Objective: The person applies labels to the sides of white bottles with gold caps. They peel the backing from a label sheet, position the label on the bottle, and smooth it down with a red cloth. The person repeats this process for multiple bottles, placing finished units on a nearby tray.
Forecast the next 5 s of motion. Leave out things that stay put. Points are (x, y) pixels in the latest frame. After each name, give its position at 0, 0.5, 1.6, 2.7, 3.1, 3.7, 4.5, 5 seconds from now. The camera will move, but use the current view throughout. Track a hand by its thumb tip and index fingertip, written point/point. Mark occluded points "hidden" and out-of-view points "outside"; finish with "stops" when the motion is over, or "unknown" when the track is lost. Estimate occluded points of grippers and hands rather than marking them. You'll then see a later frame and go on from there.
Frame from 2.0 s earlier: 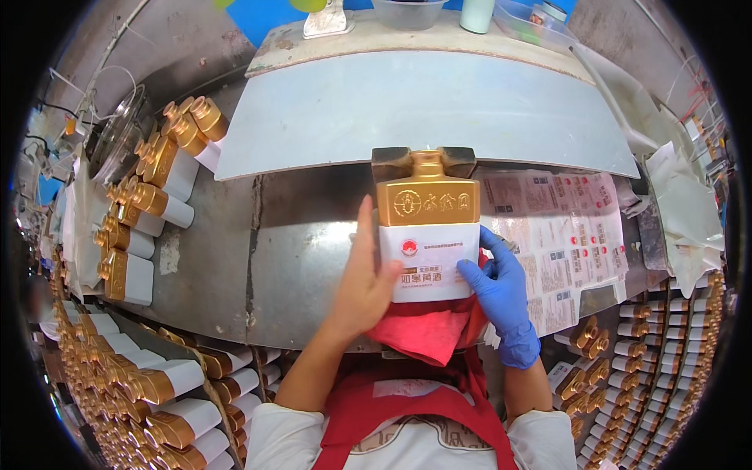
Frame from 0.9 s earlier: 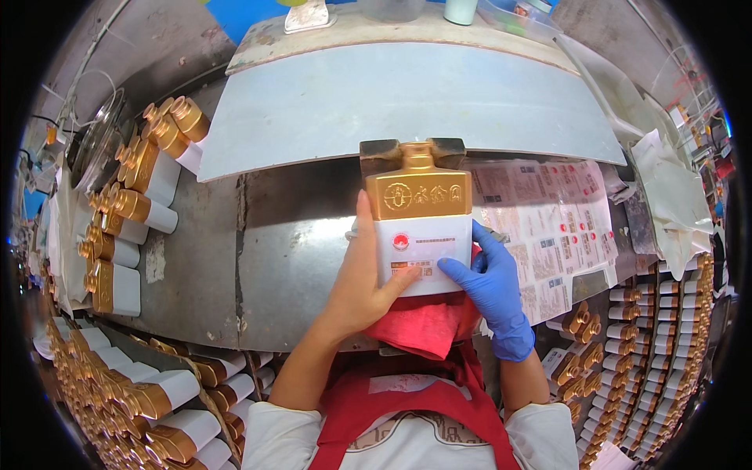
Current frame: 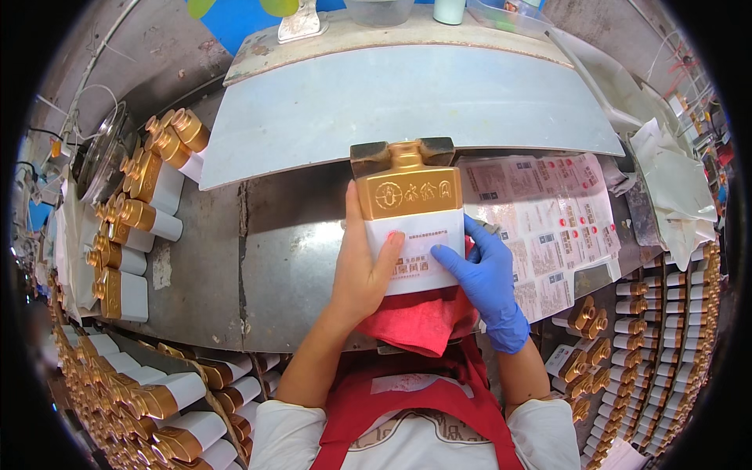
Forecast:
left hand: (397, 236)/(353, 189) (367, 231)/(348, 189) (400, 249)/(355, 194) unknown
right hand: (436, 254)/(458, 215) (436, 256)/(452, 215) (435, 255)/(458, 209) (460, 240)/(468, 210) (439, 251)/(463, 210) (437, 238)/(460, 202) (467, 229)/(470, 204) (441, 259)/(463, 214)

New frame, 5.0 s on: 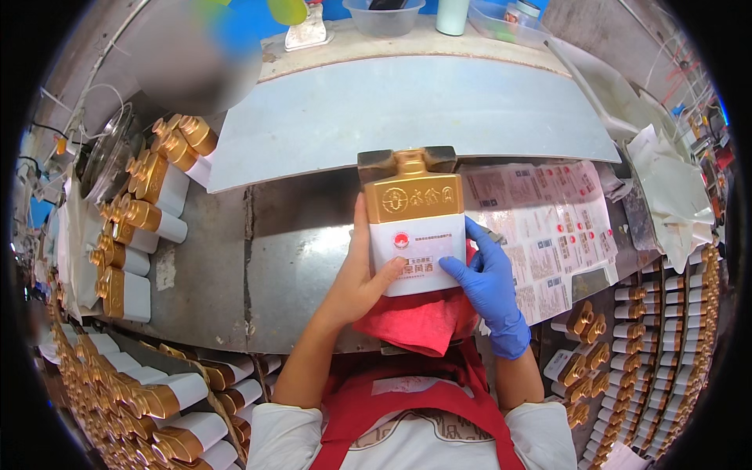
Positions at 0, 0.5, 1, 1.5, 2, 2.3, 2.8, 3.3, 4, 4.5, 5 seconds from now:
red plastic scraper: hidden (514, 269) (456, 264) (444, 257) (442, 253) (442, 251) (443, 253) (445, 251) (403, 279) (455, 315) (396, 262)
left hand: (399, 259)/(361, 198) (399, 263)/(360, 197) (399, 282)/(356, 205) (411, 299)/(359, 221) (417, 296)/(362, 221) (414, 293)/(360, 221) (401, 291)/(354, 215) (399, 266)/(363, 211) (356, 264)/(336, 216) (396, 330)/(399, 307) (356, 319)/(346, 292)
right hand: (442, 263)/(463, 220) (524, 231)/(507, 222) (460, 276)/(477, 238) (445, 268)/(455, 235) (442, 263)/(452, 232) (442, 261)/(451, 229) (453, 255)/(463, 226) (453, 254)/(465, 230) (415, 310)/(403, 303) (474, 313)/(467, 314) (409, 292)/(403, 278)

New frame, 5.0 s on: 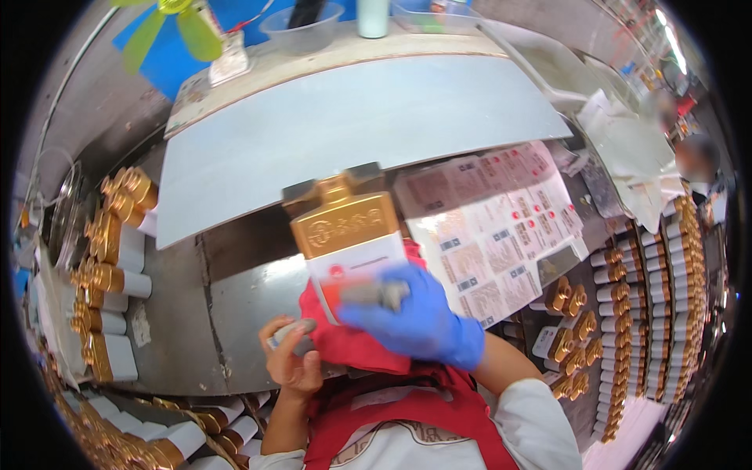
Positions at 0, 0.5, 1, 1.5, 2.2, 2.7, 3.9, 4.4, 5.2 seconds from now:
white bottle with gold top: (350, 248) (362, 247) (352, 252) (352, 254) (354, 250) (349, 253) (348, 257) (342, 266) (343, 269)
red plastic scraper: (342, 293) (489, 298) (569, 276) (559, 270) (543, 316) (548, 315) (529, 266) (513, 265) (505, 268)
small clear label strip: hidden hidden hidden hidden hidden hidden hidden (504, 210) (485, 225)
left hand: (319, 350)/(303, 326) (363, 351)/(291, 284) (349, 309)/(286, 267) (353, 308)/(292, 267) (365, 306)/(303, 263) (359, 306)/(297, 264) (349, 312)/(286, 272) (348, 327)/(274, 288) (349, 337)/(272, 299)
right hand: (361, 320)/(351, 308) (496, 301)/(501, 278) (578, 249)/(578, 230) (571, 242)/(572, 222) (547, 277)/(550, 264) (553, 279)/(553, 272) (515, 229)/(507, 213) (498, 234)/(500, 225) (488, 238)/(492, 231)

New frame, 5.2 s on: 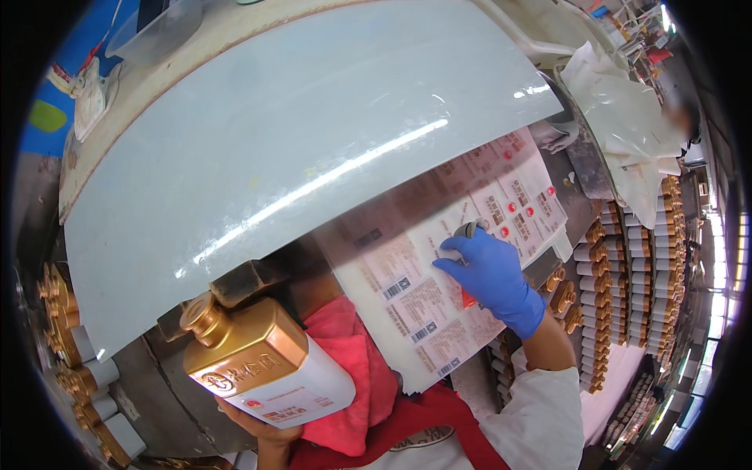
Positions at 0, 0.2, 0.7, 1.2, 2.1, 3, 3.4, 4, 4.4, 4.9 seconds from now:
red plastic scraper: (468, 298) (465, 301) (465, 302) (471, 343) (479, 440) (489, 401) (502, 418) (492, 429) (459, 413) (452, 413)
small clear label strip: (439, 241) (437, 248) (446, 249) (426, 332) (436, 404) (434, 383) (442, 397) (429, 401) (418, 401) (412, 407)
right hand: (444, 261)/(449, 248) (443, 262)/(448, 251) (451, 259)/(455, 258) (454, 351)/(447, 343) (455, 414)/(449, 397) (445, 373)/(442, 366) (461, 397)/(460, 384) (452, 426)/(448, 394) (426, 402)/(424, 403) (411, 411)/(414, 405)

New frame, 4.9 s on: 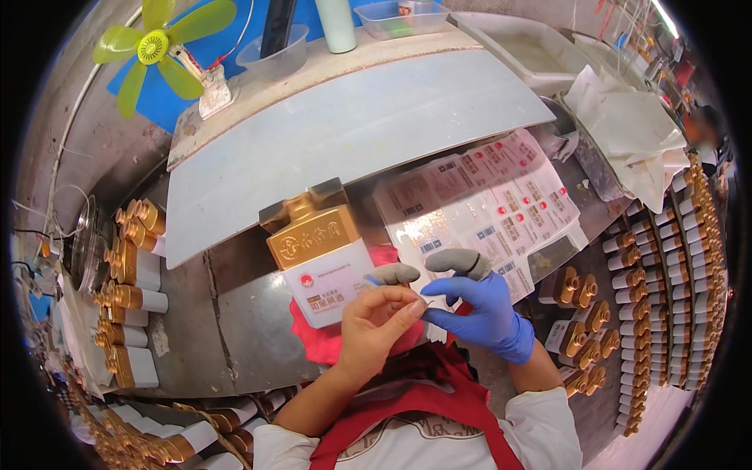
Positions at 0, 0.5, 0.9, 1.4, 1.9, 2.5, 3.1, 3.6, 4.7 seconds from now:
red plastic scraper: (461, 315) (459, 317) (451, 344) (453, 344) (464, 355) (439, 355) (457, 372) (412, 343) hidden
small clear label strip: (428, 303) (416, 297) (408, 299) (401, 304) (412, 326) (397, 317) (384, 321) (336, 294) (310, 218)
left hand: (416, 310)/(416, 298) (406, 304)/(402, 292) (393, 304)/(389, 292) (390, 313)/(387, 303) (404, 334)/(407, 335) (383, 322)/(379, 313) (362, 320)/(374, 292) (324, 304)/(315, 295) (295, 228)/(289, 224)
right hand: (427, 312)/(428, 293) (423, 309)/(423, 283) (418, 319)/(418, 298) (418, 314)/(410, 295) (419, 317)/(415, 309) (409, 325)/(405, 310) (410, 320)/(412, 307) (351, 290)/(358, 280) (326, 211)/(333, 207)

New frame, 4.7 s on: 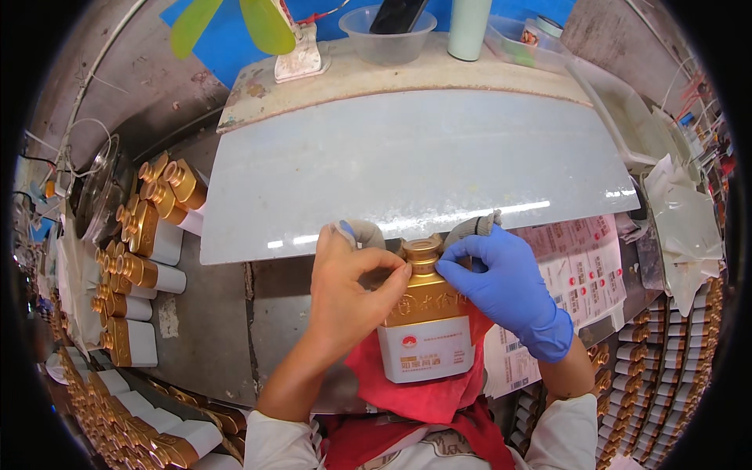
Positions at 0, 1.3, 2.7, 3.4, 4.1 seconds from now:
left hand: (401, 273)/(395, 266) (417, 272)/(417, 244) (407, 280)/(404, 270) (407, 275)/(401, 262) (393, 260)/(397, 235)

